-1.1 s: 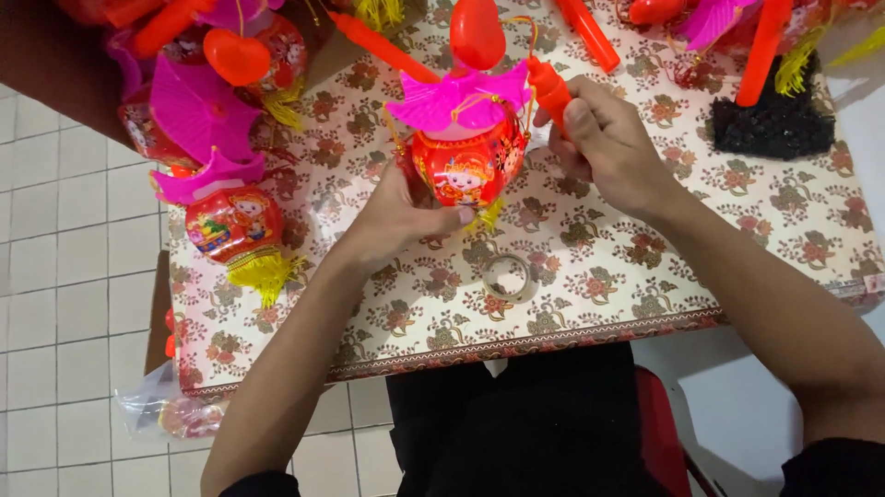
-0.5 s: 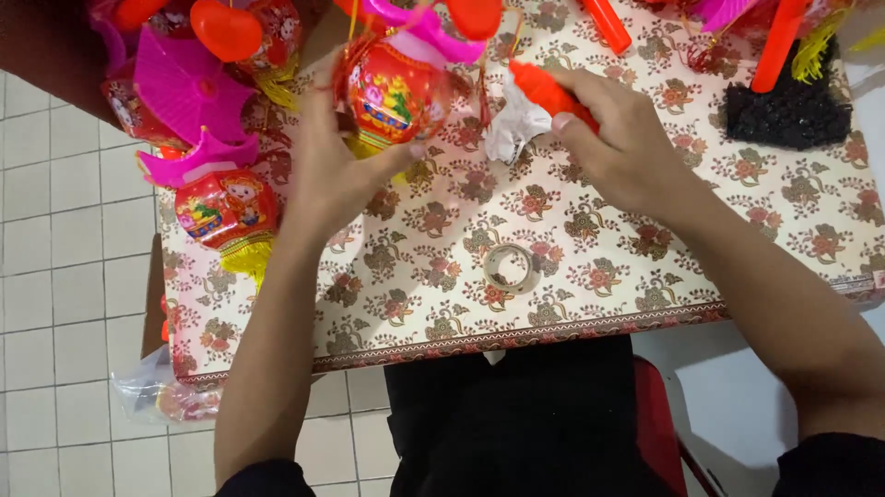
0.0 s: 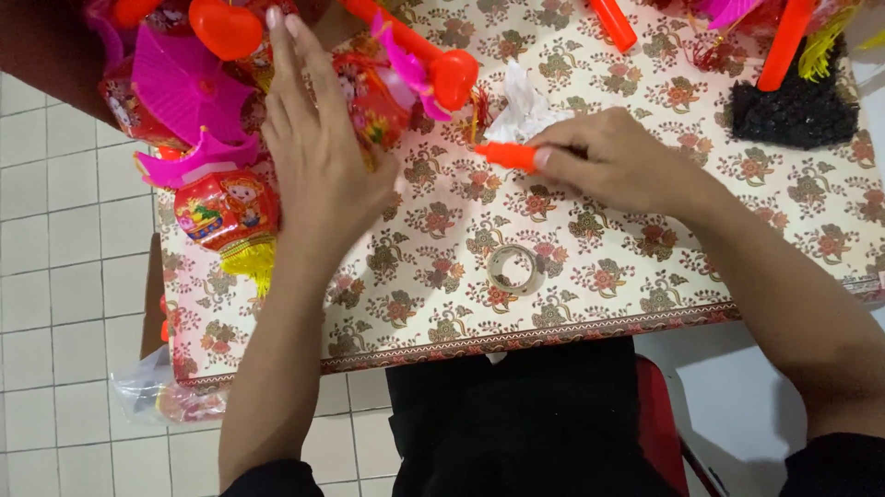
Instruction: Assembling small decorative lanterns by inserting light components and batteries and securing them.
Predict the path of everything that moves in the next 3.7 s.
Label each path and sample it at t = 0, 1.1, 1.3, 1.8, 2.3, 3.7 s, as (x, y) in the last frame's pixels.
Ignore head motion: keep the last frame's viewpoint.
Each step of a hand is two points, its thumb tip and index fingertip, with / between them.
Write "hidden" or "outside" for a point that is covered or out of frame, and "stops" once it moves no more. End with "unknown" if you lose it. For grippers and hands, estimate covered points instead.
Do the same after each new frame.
red lantern with pink roof and yellow tassel: (376, 94) (360, 107) stops
red plastic lantern handle: (528, 157) (517, 179) (520, 177) (520, 176) (515, 173) (531, 169)
left hand: (397, 133)/(306, 31) (498, 180)/(480, 169) (504, 185)/(485, 163) (503, 185)/(481, 166) (497, 176)/(475, 170) (484, 166)/(483, 179)
right hand: (533, 160)/(553, 193) (506, 192)/(505, 168) (504, 191)/(508, 161) (503, 187)/(509, 158) (494, 183)/(511, 165) (503, 163)/(524, 166)

